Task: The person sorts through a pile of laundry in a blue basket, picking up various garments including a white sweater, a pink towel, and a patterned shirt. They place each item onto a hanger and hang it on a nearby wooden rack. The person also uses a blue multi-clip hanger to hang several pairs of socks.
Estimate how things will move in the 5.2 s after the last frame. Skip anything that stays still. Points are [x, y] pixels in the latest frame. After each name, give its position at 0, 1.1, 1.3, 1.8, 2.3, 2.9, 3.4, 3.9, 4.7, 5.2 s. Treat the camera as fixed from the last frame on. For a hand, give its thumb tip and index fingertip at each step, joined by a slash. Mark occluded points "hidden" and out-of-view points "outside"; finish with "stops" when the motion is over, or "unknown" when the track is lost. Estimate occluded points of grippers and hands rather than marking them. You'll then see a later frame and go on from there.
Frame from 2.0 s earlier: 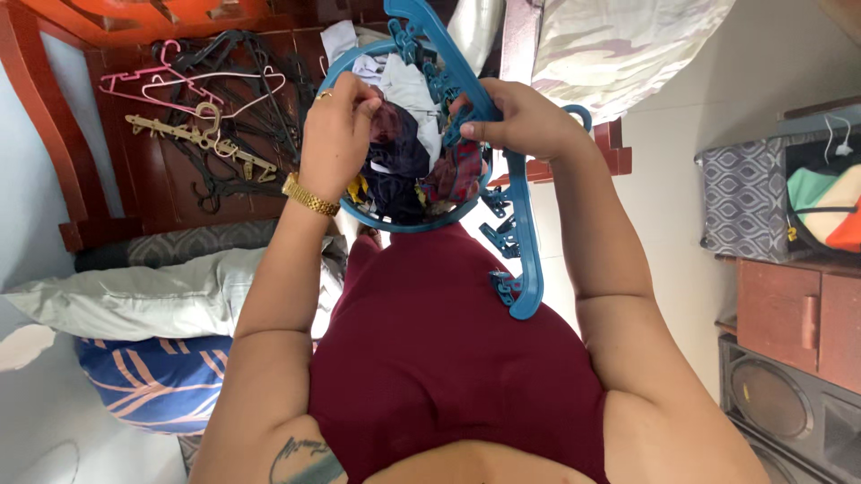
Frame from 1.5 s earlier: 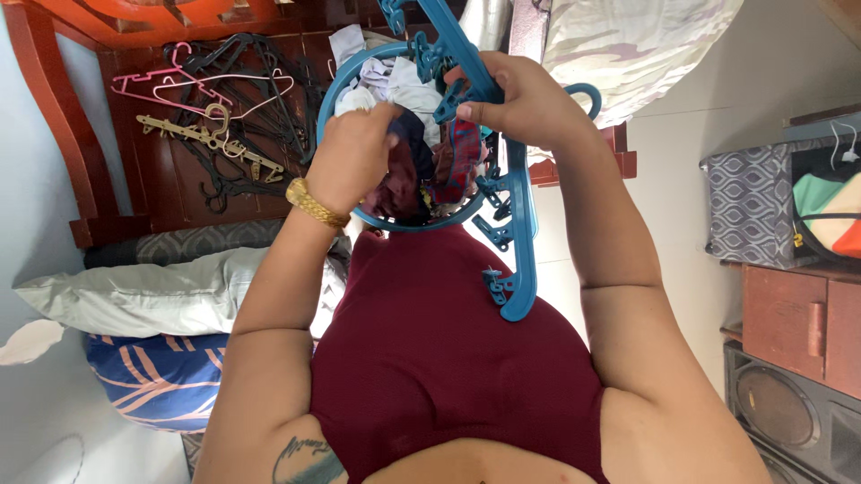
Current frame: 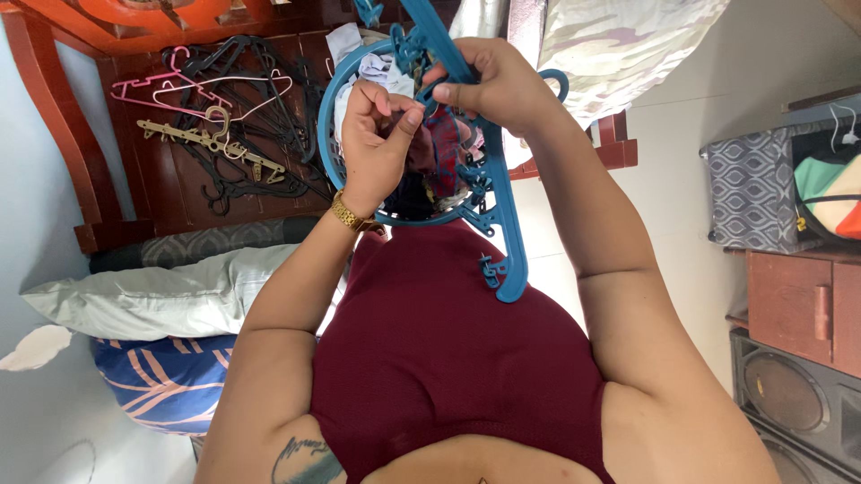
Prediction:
blue multi-clip hanger: [484, 134] [552, 163] [526, 188] [516, 184] [520, 181] [527, 167] [561, 173] [589, 178] [590, 174] [584, 171]
small maroon garment: [418, 148] [453, 166] [443, 188] [438, 179] [444, 170] [455, 170] [478, 172] [491, 159] [485, 158] [494, 159]
dark grey garment: hidden hidden hidden hidden hidden [385, 156] [444, 110] [417, 144] [395, 117] [463, 124]
yellow garment: [359, 179] [359, 179] [359, 179] [359, 179] [357, 176] [355, 171] [408, 123] [433, 104] stops
tan garment: hidden hidden hidden hidden hidden [370, 165] hidden [402, 149] [386, 110] [386, 110]
left hand: [416, 112]/[386, 109] [370, 161]/[361, 165] [368, 197]/[364, 192] [375, 186]/[365, 172] [380, 200]/[370, 182] [340, 138]/[358, 134] [396, 53]/[422, 54] [375, 112]/[364, 110] [390, 96]/[377, 83] [475, 110]/[442, 93]
right hand: [435, 94]/[432, 83] [485, 113]/[472, 90] [456, 159]/[439, 127] [471, 127]/[456, 113] [489, 114]/[473, 105] [497, 104]/[477, 89] [505, 126]/[496, 100] [530, 111]/[532, 107] [540, 134]/[539, 101] [548, 119]/[544, 91]

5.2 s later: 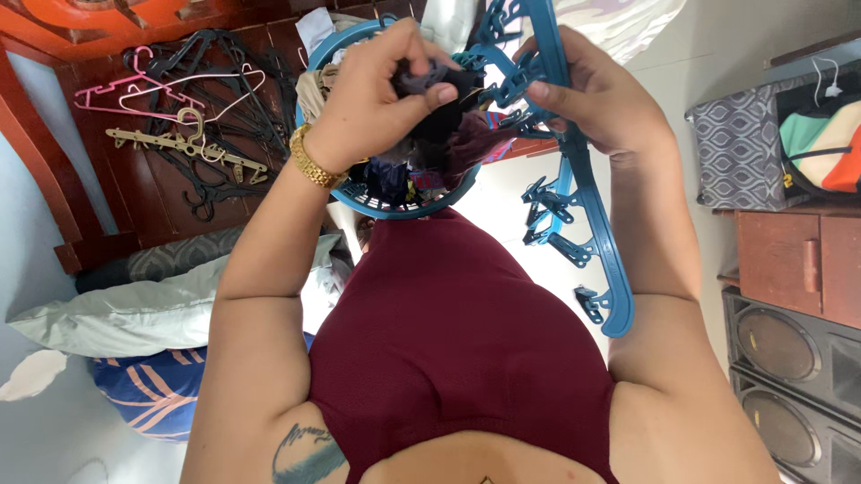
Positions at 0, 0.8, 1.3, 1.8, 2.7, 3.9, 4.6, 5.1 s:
blue multi-clip hanger: [570, 148] [548, 156] [535, 154] [520, 162] [687, 157] [563, 182] [600, 188] [593, 180]
small maroon garment: [474, 142] [472, 157] [466, 160] [456, 167] hidden hidden hidden hidden
dark grey garment: [437, 108] [456, 130] [443, 142] [434, 154] [558, 130] [487, 155] [526, 170] [519, 156]
yellow garment: [392, 95] [392, 95] [392, 95] [392, 95] [389, 95] [385, 135] [356, 120] [361, 152]
pale yellow-green cloth: hidden hidden hidden hidden [425, 165] [425, 165] [380, 176] [432, 119]
left hand: [449, 91]/[411, 76] [474, 110]/[462, 102] [466, 118]/[456, 113] [447, 106]/[442, 105] [393, 124]/[374, 103] [388, 167]/[385, 163] [364, 165]/[352, 161] [447, 158]/[458, 141]
right hand: [528, 95]/[521, 63] [504, 94]/[500, 73] [493, 93]/[483, 73] [467, 114]/[457, 87] [704, 65]/[689, 67] [534, 170]/[543, 120] [624, 181]/[630, 142] [582, 168]/[585, 141]

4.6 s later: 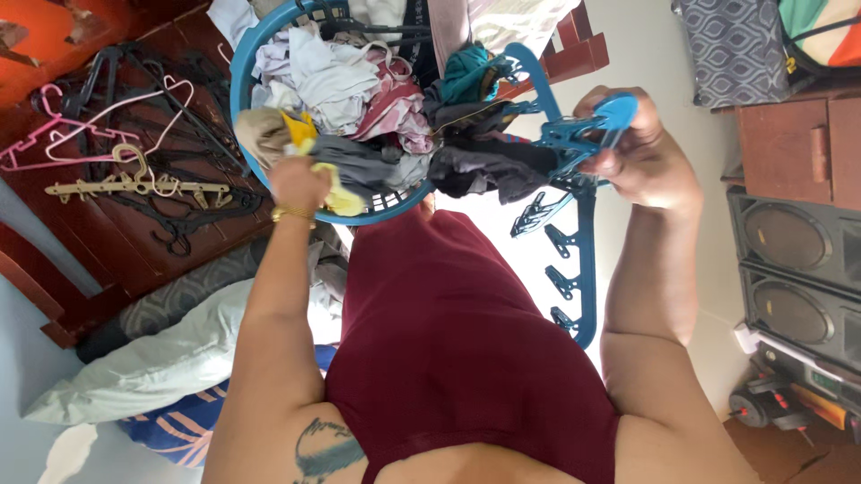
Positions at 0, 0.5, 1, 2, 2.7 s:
blue multi-clip hanger: [572, 172] [563, 157] [581, 151] [629, 163] [611, 157]
dark grey garment: [487, 168] [478, 147] [497, 145] [531, 152] [516, 145]
yellow garment: [299, 132] [312, 170] [312, 170] hidden hidden
pale yellow-green cloth: [339, 192] [362, 155] stops
pink patterned garment: [394, 105] [395, 88] [371, 105] [323, 158] [323, 158]
white and cream garment: [330, 78] [330, 78] [330, 78] [304, 76] [273, 131]
left hand: [324, 170]/[311, 168] [409, 140]/[416, 119] [359, 162]/[345, 140] [389, 114]/[351, 90] [307, 187]/[297, 176]
right hand: [596, 160]/[596, 113] [549, 146]/[546, 114] [575, 121]/[570, 89] [645, 135]/[644, 97] [613, 129]/[607, 91]

